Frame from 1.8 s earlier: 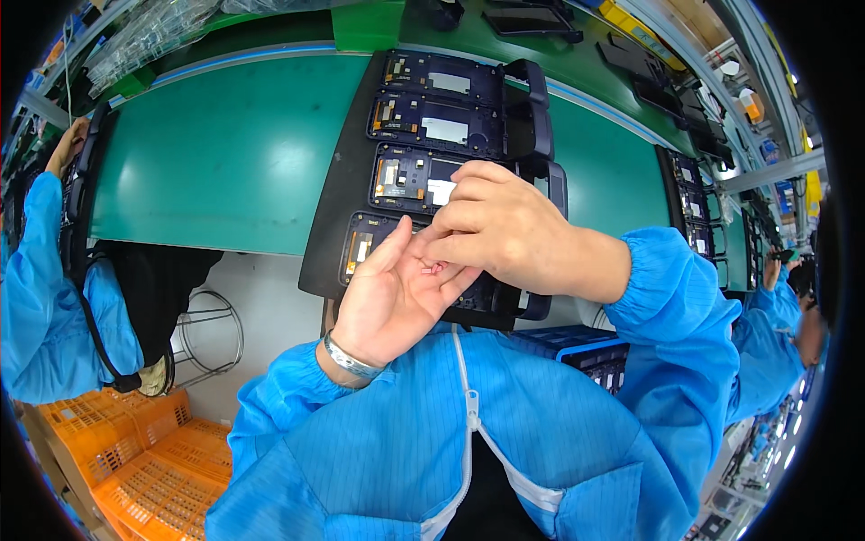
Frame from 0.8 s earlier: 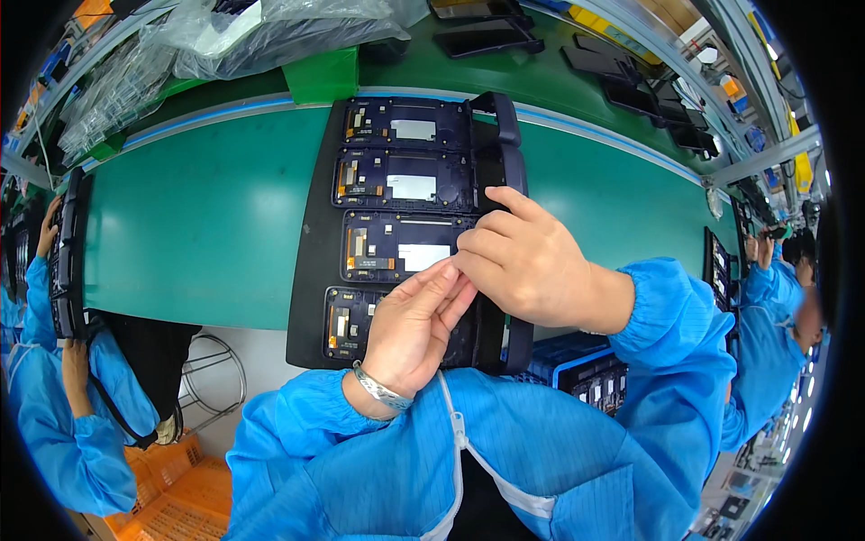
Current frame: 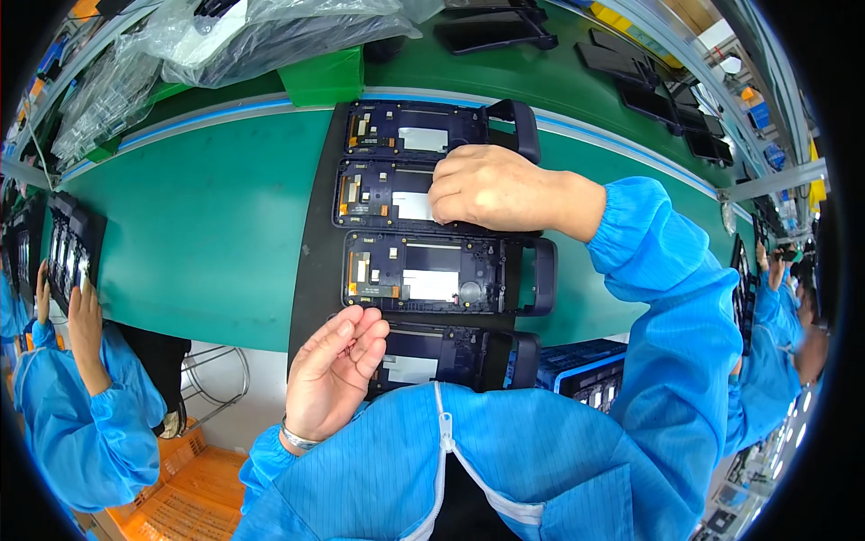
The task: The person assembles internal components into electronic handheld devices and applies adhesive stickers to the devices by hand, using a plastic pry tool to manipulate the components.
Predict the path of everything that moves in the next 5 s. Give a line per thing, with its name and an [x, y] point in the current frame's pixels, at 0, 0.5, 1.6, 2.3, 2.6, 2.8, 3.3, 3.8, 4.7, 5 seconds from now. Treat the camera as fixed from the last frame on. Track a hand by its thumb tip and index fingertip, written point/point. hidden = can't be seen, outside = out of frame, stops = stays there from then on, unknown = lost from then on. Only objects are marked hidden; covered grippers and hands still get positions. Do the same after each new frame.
handful of tiny pink parts: [351, 348] hidden hidden [407, 332] [416, 335] [407, 330] [340, 331] [332, 326] stops
left hand: [336, 328]/[356, 307] [340, 330]/[359, 309] [337, 322]/[361, 301] [373, 291]/[427, 279] [397, 300]/[439, 283] [398, 301]/[433, 276] [329, 307]/[354, 282] [319, 303]/[344, 279] [319, 304]/[342, 281] [314, 303]/[335, 281]
right hand: [458, 216]/[451, 213] [459, 222]/[463, 215] [475, 237]/[459, 221] [441, 310]/[426, 304] [450, 316]/[444, 309] [478, 208]/[479, 199] [450, 148]/[453, 145] [456, 146]/[455, 147] [478, 152]/[460, 147] [478, 168]/[474, 165]

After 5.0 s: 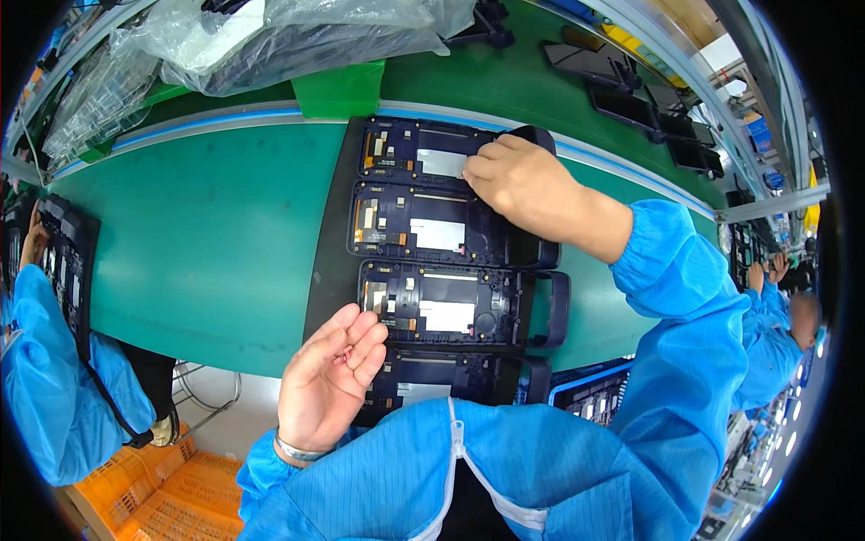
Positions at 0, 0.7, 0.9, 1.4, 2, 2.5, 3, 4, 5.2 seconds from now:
black tray of four device housings: [419, 261] [419, 261] [419, 261] [431, 274] [432, 300] [474, 239] [425, 220] stops
left hand: [330, 333]/[350, 308] [252, 319]/[265, 292] [239, 313]/[255, 290] [300, 272]/[308, 253] [319, 246]/[336, 237] [395, 202]/[377, 200] [179, 149]/[200, 135] unknown
right hand: [494, 194]/[491, 190] [525, 180]/[492, 164] [615, 262]/[603, 247] [490, 405]/[483, 379] [468, 425]/[481, 407] [511, 354]/[516, 341] [489, 381]/[502, 372] [227, 211]/[225, 197] unknown

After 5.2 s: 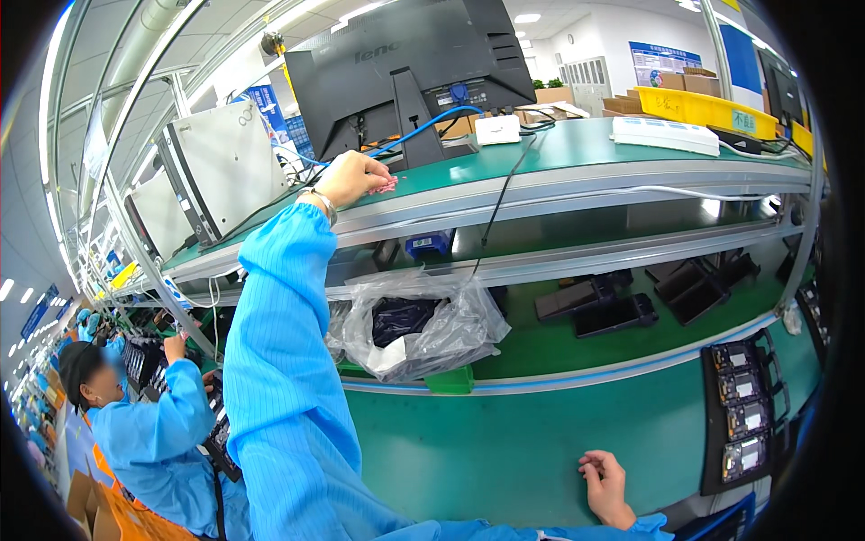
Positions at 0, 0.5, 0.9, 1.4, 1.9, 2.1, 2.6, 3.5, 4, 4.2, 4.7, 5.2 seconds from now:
pinch of tiny pink parts: [385, 184] [390, 183] [392, 181] [393, 167] hidden hidden hidden hidden [282, 387] stops
left hand: [387, 180]/[387, 177] [382, 186]/[384, 182] [386, 181]/[388, 179] [389, 163]/[390, 166] [230, 164]/[247, 155] [168, 308]/[173, 303] [197, 388]/[199, 387] [279, 389]/[280, 387] [281, 388]/[279, 385] [279, 386]/[278, 385] [251, 374]/[257, 376] [233, 471]/[225, 458]

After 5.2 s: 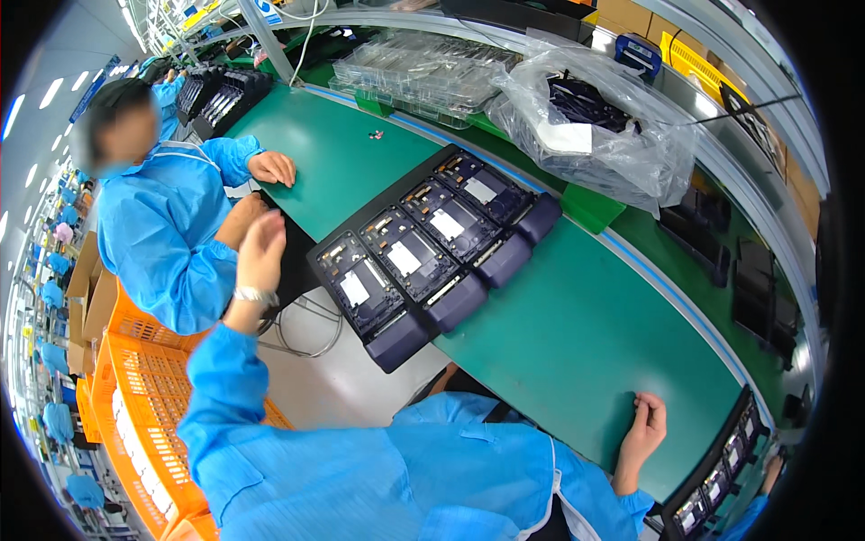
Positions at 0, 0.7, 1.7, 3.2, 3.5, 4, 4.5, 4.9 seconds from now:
black tray of four device housings: [426, 246] [426, 246] [431, 239] [578, 371] [582, 371] [582, 367] stops
dark purple device housing: [493, 193] [493, 193] [499, 191] [639, 298] [639, 298] [637, 295] [649, 307] [649, 307]
dark purple device housing: [462, 227] [462, 227] [466, 220] [616, 333] [615, 333] [611, 334] [619, 347] [619, 347]
left hand: [282, 232]/[278, 214] [335, 148]/[361, 129] [359, 306]/[364, 294] [519, 454]/[518, 459] [494, 462]/[501, 453] [477, 330]/[480, 329] [590, 218]/[591, 215] [581, 100]/[585, 90]

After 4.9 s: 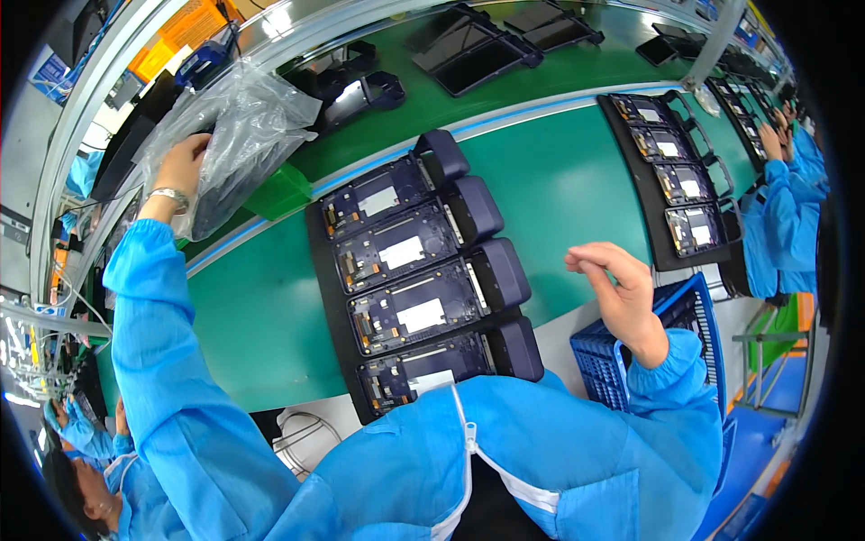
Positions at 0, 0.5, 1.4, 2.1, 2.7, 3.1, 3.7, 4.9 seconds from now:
bunch of dark plastic strips: hidden hidden hidden [175, 143] [138, 142] [230, 156] [297, 218] [396, 171]
thin dark plastic strip: hidden hidden hidden hidden [172, 145] [299, 193] [383, 218] [467, 128]
dark purple device housing: [389, 191] [389, 191] [389, 191] [389, 191] [389, 191] [389, 191] [389, 191] [410, 172]
left hand: [206, 148]/[205, 135] [207, 134]/[205, 127] [185, 132]/[192, 116] [166, 106]/[171, 114] [103, 131]/[128, 125] [183, 138]/[222, 138] [320, 196]/[331, 203] [410, 207]/[386, 181]
right hand: [585, 262]/[573, 251] [583, 264]/[573, 254] [584, 297]/[574, 286] [569, 290]/[560, 280] [591, 250]/[582, 232] [317, 216]/[315, 190] [422, 216]/[419, 221] [463, 111]/[462, 124]

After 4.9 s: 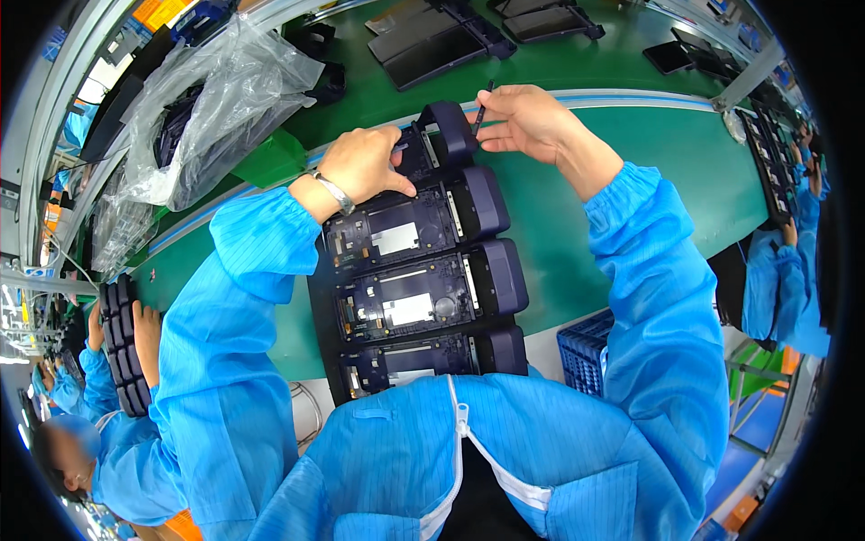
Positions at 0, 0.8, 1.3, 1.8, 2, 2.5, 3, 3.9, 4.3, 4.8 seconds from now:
bunch of dark plastic strips: [397, 149] [386, 151] [386, 152] [389, 153] [388, 151] [409, 169] [409, 156] [408, 215] [396, 208] [401, 214]
thin dark plastic strip: hidden hidden hidden hidden hidden [431, 149] [456, 161] [512, 165] [496, 209] hidden
dark purple device housing: [412, 151] [406, 150] [406, 152] [409, 155] [403, 159] [381, 169] stops
dark purple device housing: [412, 227] [412, 227] [412, 227] [412, 227] [412, 227] [412, 227] [412, 227] [428, 217] [421, 207] [421, 212]
left hand: [408, 189]/[385, 159] [404, 185]/[400, 125] [407, 188]/[399, 134] [407, 186]/[405, 130] [409, 181]/[386, 153] [434, 181]/[423, 180] [451, 167]/[446, 156] [421, 256]/[400, 223] stops
right hand: [480, 92]/[477, 106] [450, 130]/[442, 130] [429, 139]/[432, 133] [447, 131]/[444, 128] [472, 116]/[470, 108] [457, 137]/[451, 127] [477, 165]/[470, 150] [514, 154]/[509, 163] [484, 177]/[472, 182] [459, 183]/[455, 187]

